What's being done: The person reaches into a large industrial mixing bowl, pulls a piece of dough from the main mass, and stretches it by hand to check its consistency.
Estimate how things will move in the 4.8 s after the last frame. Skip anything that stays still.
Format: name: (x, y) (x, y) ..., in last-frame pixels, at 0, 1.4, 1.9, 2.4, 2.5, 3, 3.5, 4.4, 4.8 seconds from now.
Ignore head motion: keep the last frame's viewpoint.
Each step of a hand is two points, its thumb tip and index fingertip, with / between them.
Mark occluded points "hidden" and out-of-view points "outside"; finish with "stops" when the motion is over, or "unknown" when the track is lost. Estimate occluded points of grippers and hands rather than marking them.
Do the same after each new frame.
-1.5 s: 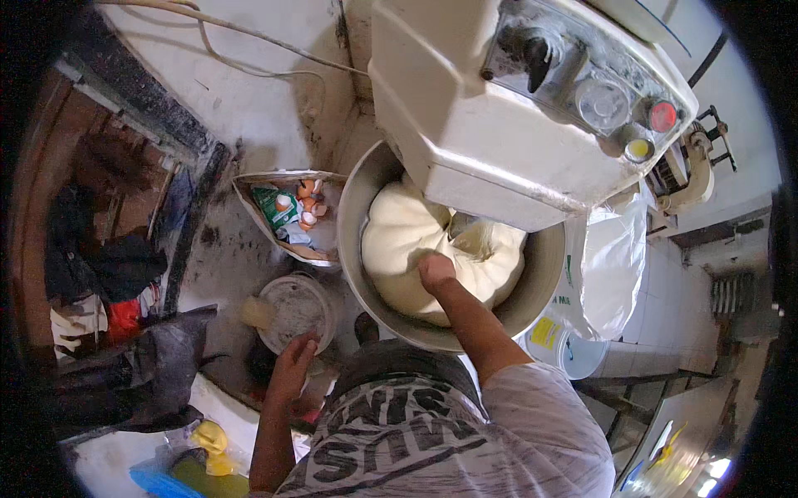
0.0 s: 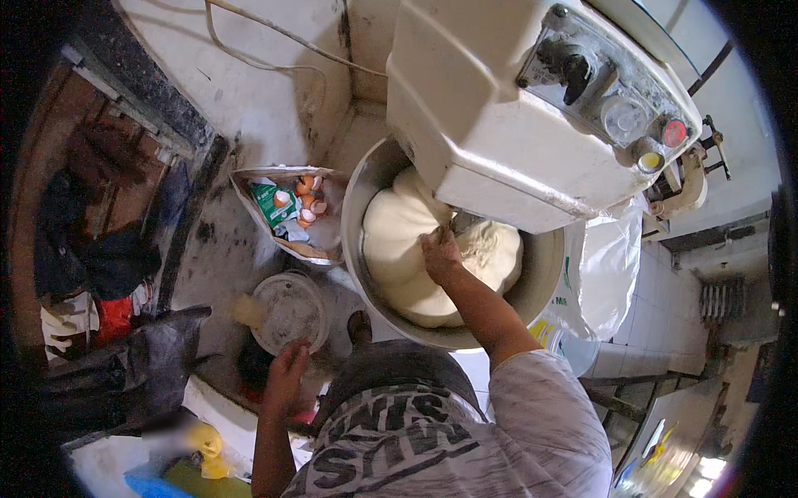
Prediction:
left hand: (305, 353)/(308, 346) (314, 341)/(315, 332) (254, 385)/(254, 387) (234, 451)/(239, 452) (229, 444)/(231, 458) (214, 408)/(208, 418) (219, 401)/(209, 403) (242, 345)/(234, 337) (248, 343)/(243, 339)
right hand: (429, 256)/(426, 234) (426, 283)/(437, 253) (430, 271)/(434, 263) (444, 262)/(449, 225) (451, 270)/(438, 256) (441, 291)/(452, 282) (428, 295)/(447, 274) (458, 255)/(485, 248) (428, 289)/(447, 274)

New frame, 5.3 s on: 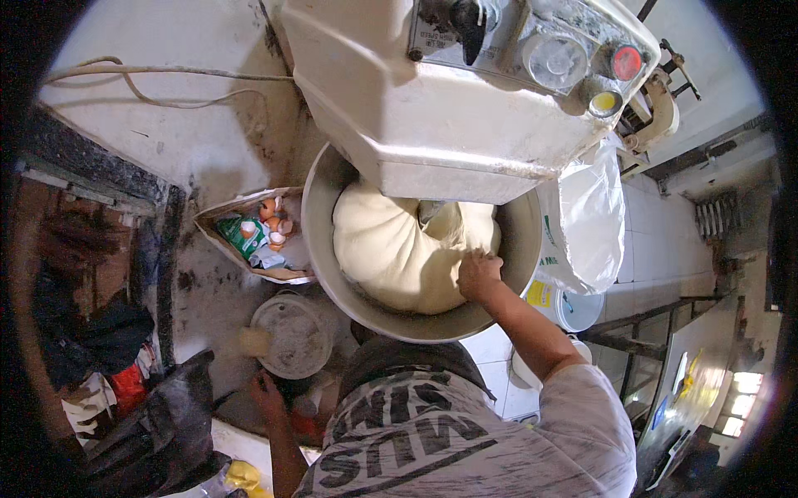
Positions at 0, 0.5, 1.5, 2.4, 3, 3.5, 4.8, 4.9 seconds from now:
left hand: (263, 375)/(262, 373) (269, 376)/(266, 373) (278, 373)/(275, 368) (289, 373)/(286, 368) (290, 371)/(288, 365) (291, 365)/(289, 360) stops
right hand: (465, 259)/(472, 254) (421, 246)/(414, 222) (431, 259)/(435, 241) (443, 289)/(444, 282) (466, 272)/(468, 271) (443, 260)/(445, 259) (442, 275)/(445, 270) (415, 256)/(424, 248)

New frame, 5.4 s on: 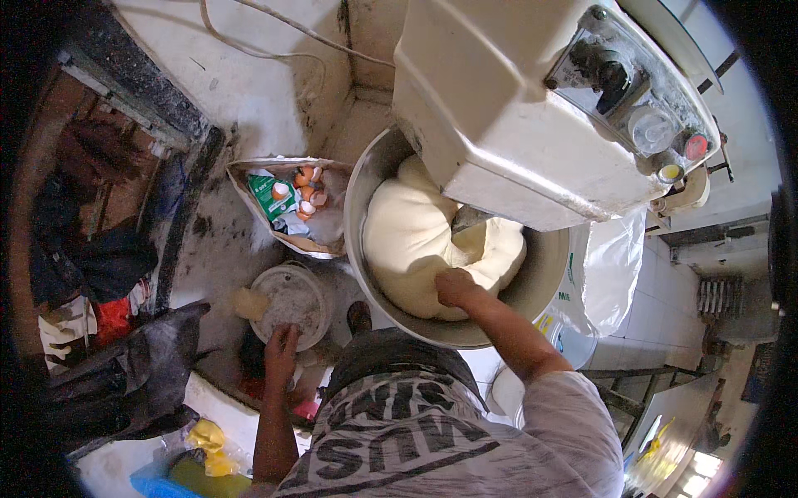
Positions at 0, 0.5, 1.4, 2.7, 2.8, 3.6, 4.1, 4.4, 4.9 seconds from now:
right hand: (439, 286)/(443, 285) (400, 273)/(413, 268) (425, 264)/(437, 252) (412, 286)/(420, 281) (428, 288)/(430, 284) (415, 245)/(431, 234) (452, 282)/(460, 267) (476, 312)/(477, 303) (505, 263)/(513, 251)

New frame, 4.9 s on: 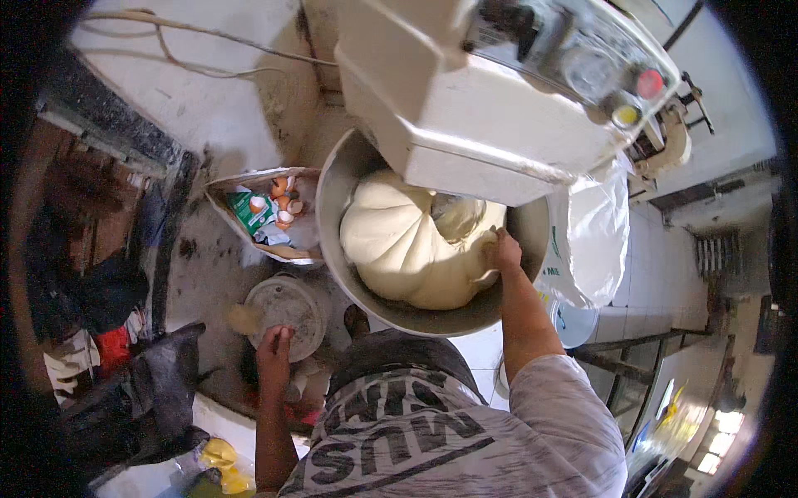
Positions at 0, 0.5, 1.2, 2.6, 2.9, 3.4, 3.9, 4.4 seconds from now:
small piece of dough: (490, 253) (482, 237) (411, 251) (450, 248) (429, 245) (417, 264) (420, 270) (416, 251)
left hand: (285, 334)/(288, 332) (301, 301)/(306, 296) (391, 253)/(415, 257) (420, 253)/(419, 247) (410, 249)/(425, 252) (392, 238)/(410, 241) (420, 271)/(409, 275) (396, 256)/(408, 258)
right hand: (488, 245)/(496, 232) (480, 238)/(485, 232) (414, 270)/(436, 230) (473, 251)/(462, 258) (433, 279)/(454, 237) (463, 246)/(464, 235) (442, 260)/(438, 263) (423, 271)/(428, 238)

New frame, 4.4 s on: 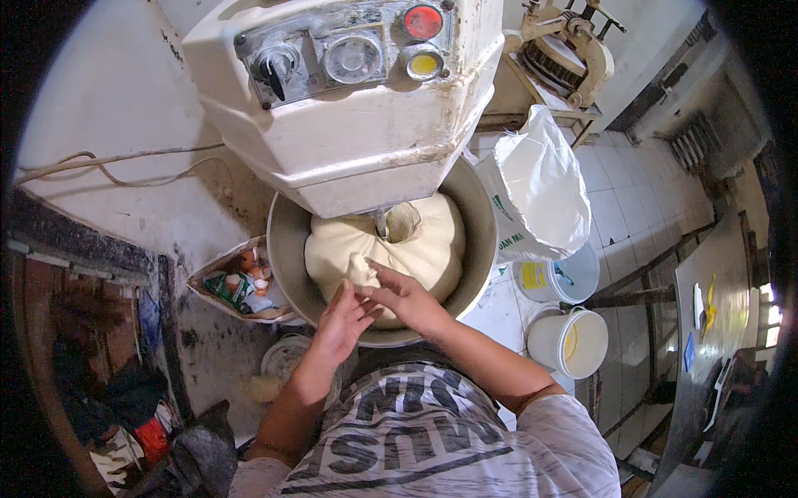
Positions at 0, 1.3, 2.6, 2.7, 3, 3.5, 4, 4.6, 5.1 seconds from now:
small piece of dough: (362, 273) (371, 289) (363, 292) (352, 291) (357, 283) (365, 302) (362, 288) (365, 293) (376, 276)
left hand: (344, 283)/(362, 281) (329, 287)/(328, 273) (327, 290)/(332, 279) (334, 291)/(348, 285) (327, 285)/(338, 274) (354, 304)/(354, 305) (345, 291)/(372, 287) (371, 305)/(365, 273) (341, 285)/(373, 290)
right hand: (369, 288)/(368, 257) (378, 272)/(372, 275) (367, 275)/(354, 286) (365, 276)/(354, 287) (397, 263)/(389, 272) (376, 264)/(376, 279) (384, 258)/(362, 266) (378, 275)/(368, 264) (397, 244)/(369, 254)

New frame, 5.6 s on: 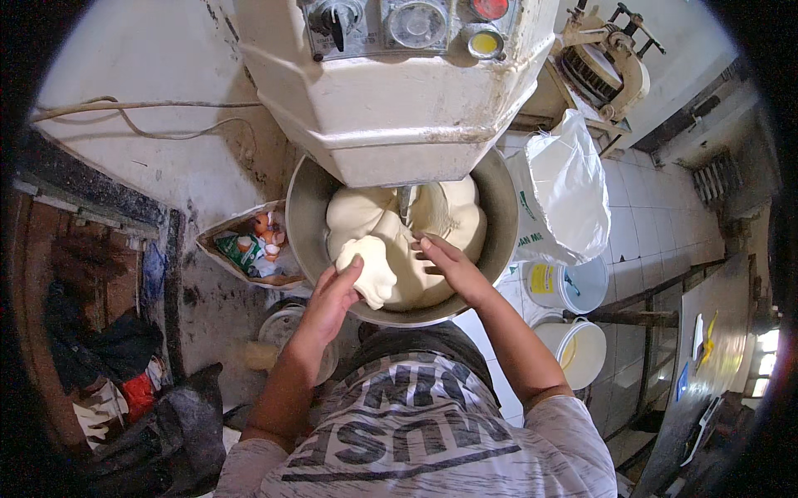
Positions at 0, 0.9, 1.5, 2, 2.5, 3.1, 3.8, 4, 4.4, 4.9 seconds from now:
small piece of dough: (368, 269) (373, 272) (374, 273) (396, 269) (388, 278) (389, 262) (397, 296) (387, 276) (389, 257) (396, 254)
left hand: (357, 258)/(371, 252) (360, 271)/(402, 272) (350, 255)/(370, 254) (354, 268)/(356, 248) (368, 270)/(387, 263) (332, 257)/(364, 250) (382, 285)/(394, 278) (363, 259)/(389, 259) (346, 247)/(375, 238) (335, 252)/(360, 248)
right hand: (423, 244)/(413, 243) (413, 244)/(380, 245) (400, 250)/(385, 254) (416, 228)/(390, 244) (415, 218)/(403, 226) (439, 217)/(409, 224) (408, 242)/(393, 266) (437, 208)/(417, 219) (431, 226)/(406, 229) (452, 208)/(413, 214)

